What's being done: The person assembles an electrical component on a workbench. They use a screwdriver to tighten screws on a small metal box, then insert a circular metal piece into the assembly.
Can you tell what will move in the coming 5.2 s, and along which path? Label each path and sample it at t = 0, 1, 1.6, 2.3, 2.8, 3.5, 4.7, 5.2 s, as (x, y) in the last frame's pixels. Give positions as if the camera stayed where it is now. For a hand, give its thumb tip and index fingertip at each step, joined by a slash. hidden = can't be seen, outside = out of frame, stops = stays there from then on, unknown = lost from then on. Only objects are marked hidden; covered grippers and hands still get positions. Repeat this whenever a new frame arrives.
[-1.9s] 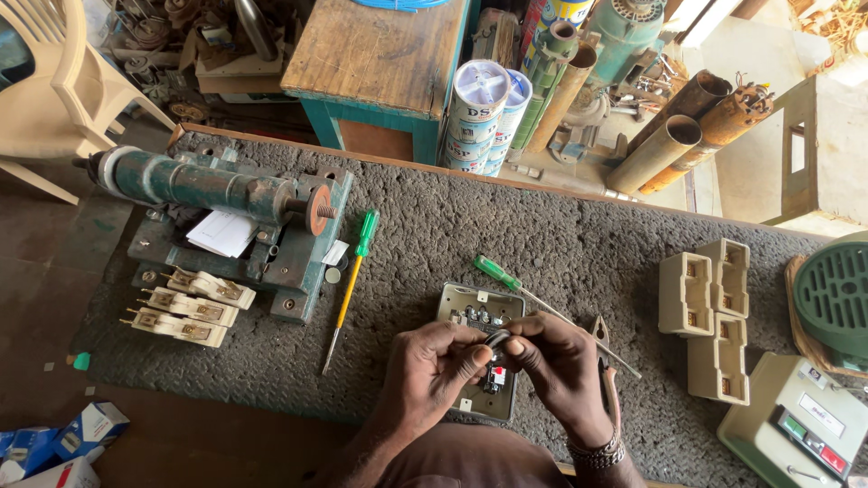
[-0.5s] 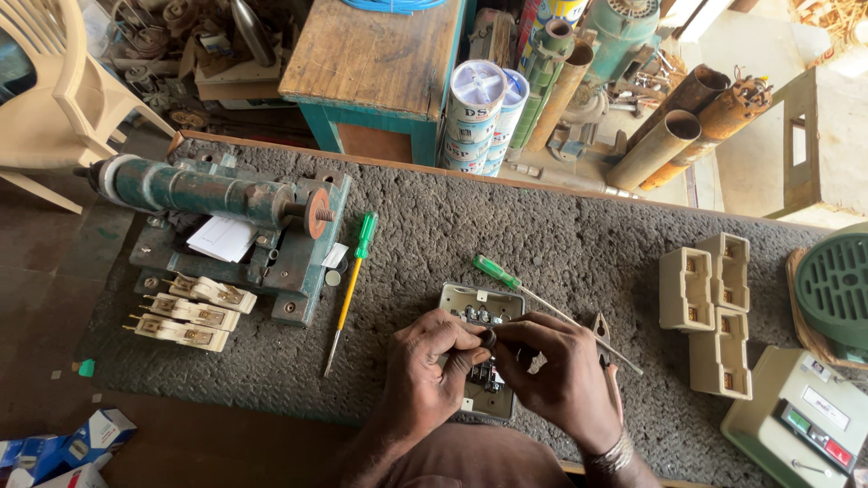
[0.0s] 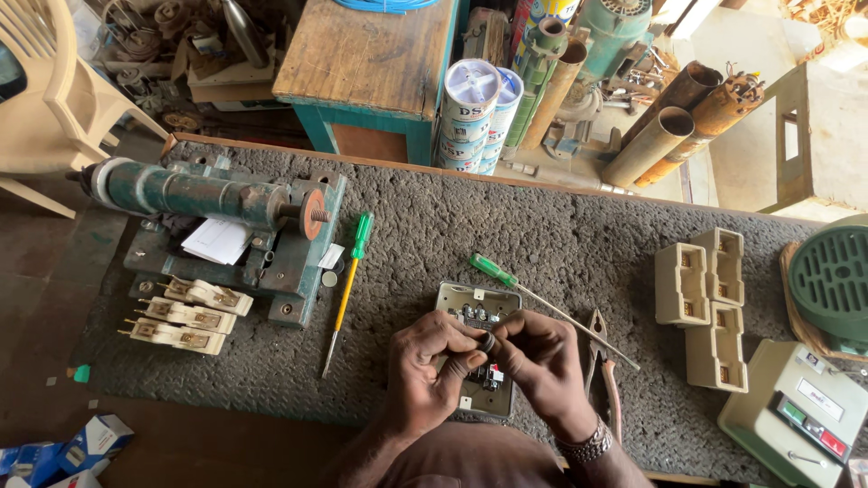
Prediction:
left hand: (484, 350)/(472, 352) (486, 352)/(476, 351) (487, 364)/(479, 357) (487, 358)/(473, 358) (495, 365)/(485, 361) (491, 361)/(483, 356) (484, 350)/(473, 353) (482, 359)/(483, 351)

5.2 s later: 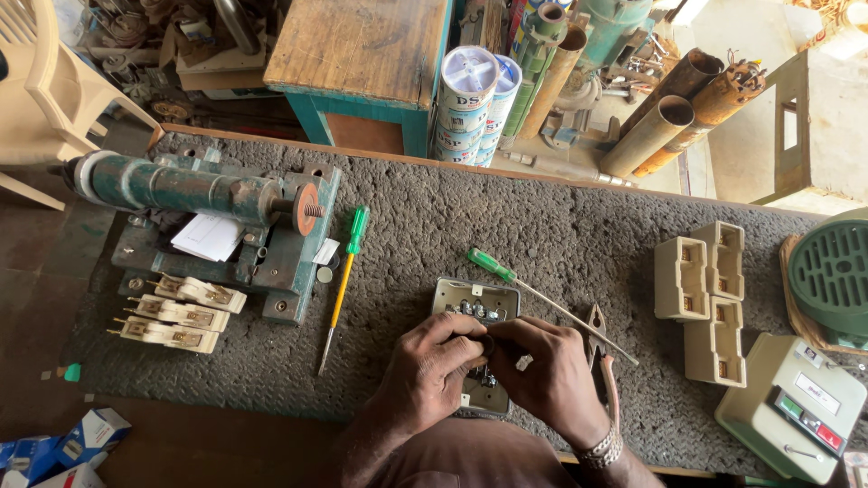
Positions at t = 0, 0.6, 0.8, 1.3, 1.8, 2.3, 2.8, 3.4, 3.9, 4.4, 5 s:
grey ring grommet: (486, 344) (480, 346) (470, 337) (473, 338) (494, 352) (507, 373) (504, 365) (501, 353) (494, 354) (490, 355) (484, 350)
left hand: (481, 359)/(481, 350) (473, 348)/(465, 352) (455, 339)/(455, 347) (452, 330)/(463, 339) (475, 355)/(474, 350) (487, 395)/(494, 361) (490, 386)/(489, 357) (498, 381)/(495, 337) (499, 383)/(500, 328) (483, 365)/(493, 334) (482, 362)/(483, 343)
right hand: (492, 349)/(488, 335) (517, 335)/(517, 342) (582, 307)/(568, 326) (553, 315)/(544, 311) (514, 372)/(510, 356) (518, 370)/(523, 361) (526, 374)/(524, 355) (515, 365)/(512, 349) (509, 364)/(509, 346) (509, 365)/(505, 349) (502, 362)/(492, 348)

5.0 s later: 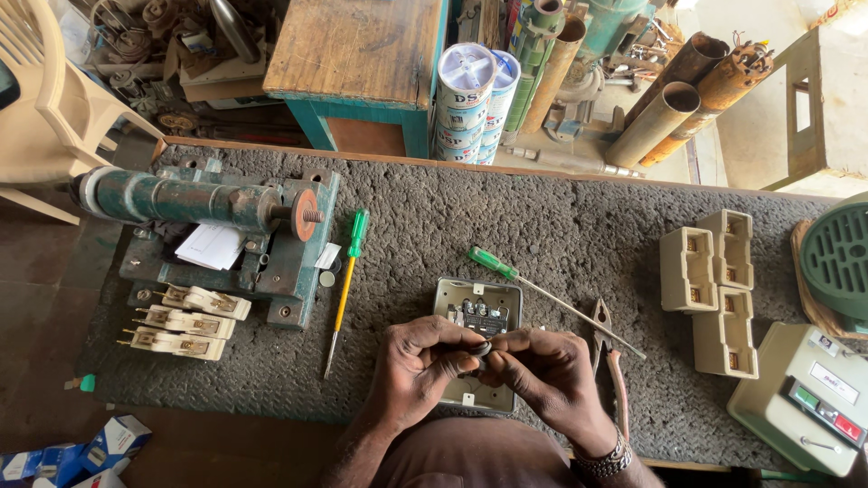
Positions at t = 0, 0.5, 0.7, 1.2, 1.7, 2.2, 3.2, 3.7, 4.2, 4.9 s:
grey ring grommet: (480, 350) (482, 339) (483, 341) (491, 340) (486, 338) (488, 336) hidden hidden hidden (436, 277)
left hand: (478, 362)/(478, 343) (480, 350)/(478, 339) (481, 352)/(481, 339) (484, 354)/(486, 351) (474, 345)/(478, 344) (474, 344)/(477, 337) (487, 331)/(486, 329) unknown
right hand: (498, 361)/(488, 348) (491, 352)/(491, 339) (492, 349)/(494, 343) (520, 328)/(514, 342) (563, 301)/(577, 281) (530, 339)/(516, 333) (467, 350)/(468, 334) unknown

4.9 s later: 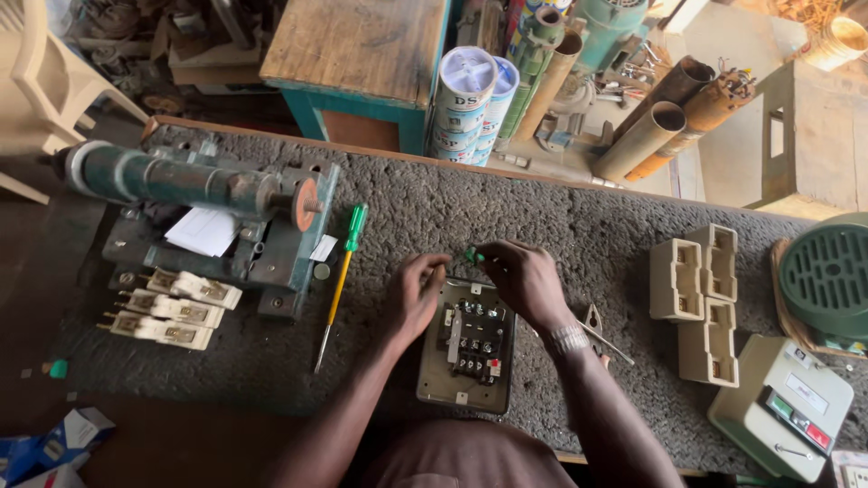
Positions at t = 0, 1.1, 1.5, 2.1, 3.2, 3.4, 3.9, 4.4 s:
grey ring grommet: (441, 271) hidden hidden hidden (461, 272) (459, 271) (463, 273) (471, 274)
long green-handled screwdriver with bare steel shaft: (475, 256) (475, 256) (475, 256) (486, 252) (514, 244) stops
left hand: (440, 272)/(447, 267) (456, 255)/(447, 273) (455, 260)/(451, 267) (461, 260)/(445, 264) (452, 262)/(455, 272) (451, 262)/(455, 273) (455, 263)/(453, 279) (469, 267)/(453, 276)
right hand: (484, 263)/(480, 254) (471, 270)/(478, 279) (477, 263)/(475, 276) (473, 266)/(466, 260) (475, 272)/(468, 262) (474, 272)/(470, 267) (475, 273)/(470, 273) (469, 277)/(472, 275)

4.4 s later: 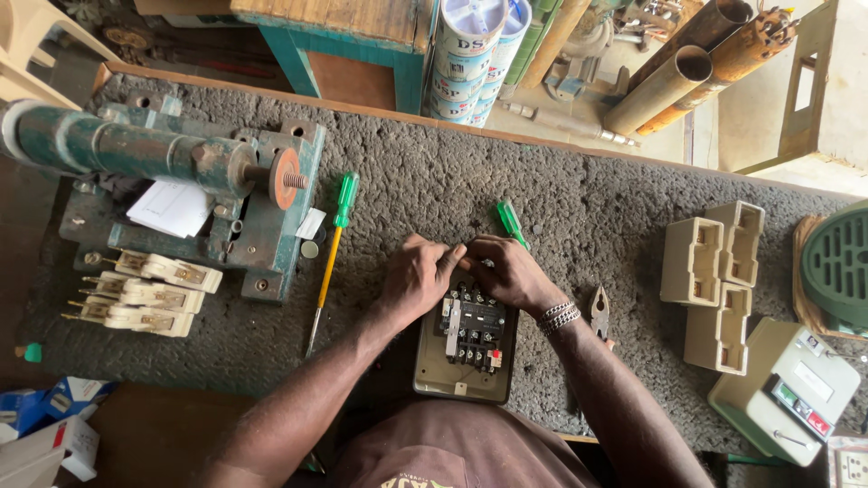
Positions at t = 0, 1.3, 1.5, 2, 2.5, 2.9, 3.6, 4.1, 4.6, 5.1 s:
left hand: (462, 252)/(445, 260) (455, 254)/(451, 241) (457, 254)/(451, 241) (457, 255)/(452, 249) (451, 258)/(451, 259) (457, 261)/(449, 257) (453, 251)/(447, 262) (454, 251)/(447, 261) (456, 251)/(449, 260) (455, 251)/(446, 254)
right hand: (462, 264)/(466, 261) (459, 265)/(468, 260) (460, 263)/(466, 253) (461, 265)/(469, 249) (463, 263)/(461, 239) (463, 268)/(449, 207) (463, 270)/(467, 261) (461, 265)/(467, 269) (464, 265)/(462, 260) (465, 265)/(464, 261)

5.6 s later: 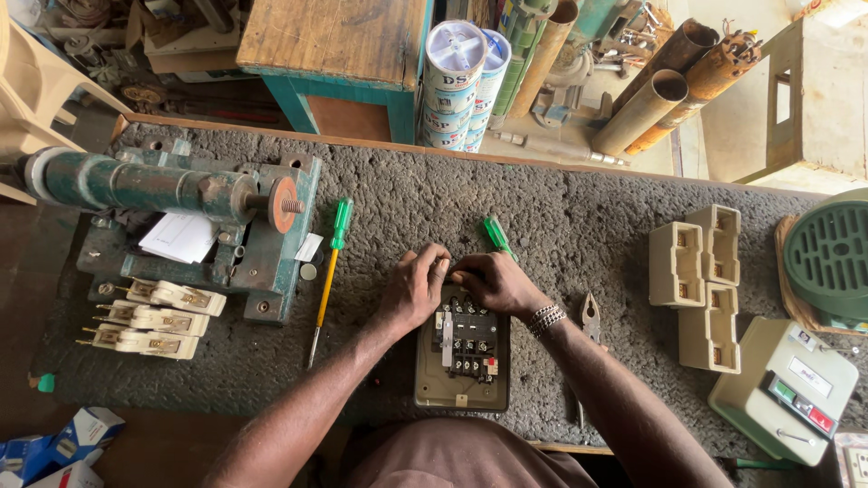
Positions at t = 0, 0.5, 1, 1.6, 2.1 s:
left hand: (445, 261)/(443, 264) (449, 276)/(435, 274) (430, 285)/(434, 280) (429, 284)/(437, 278) (426, 280)/(439, 261)

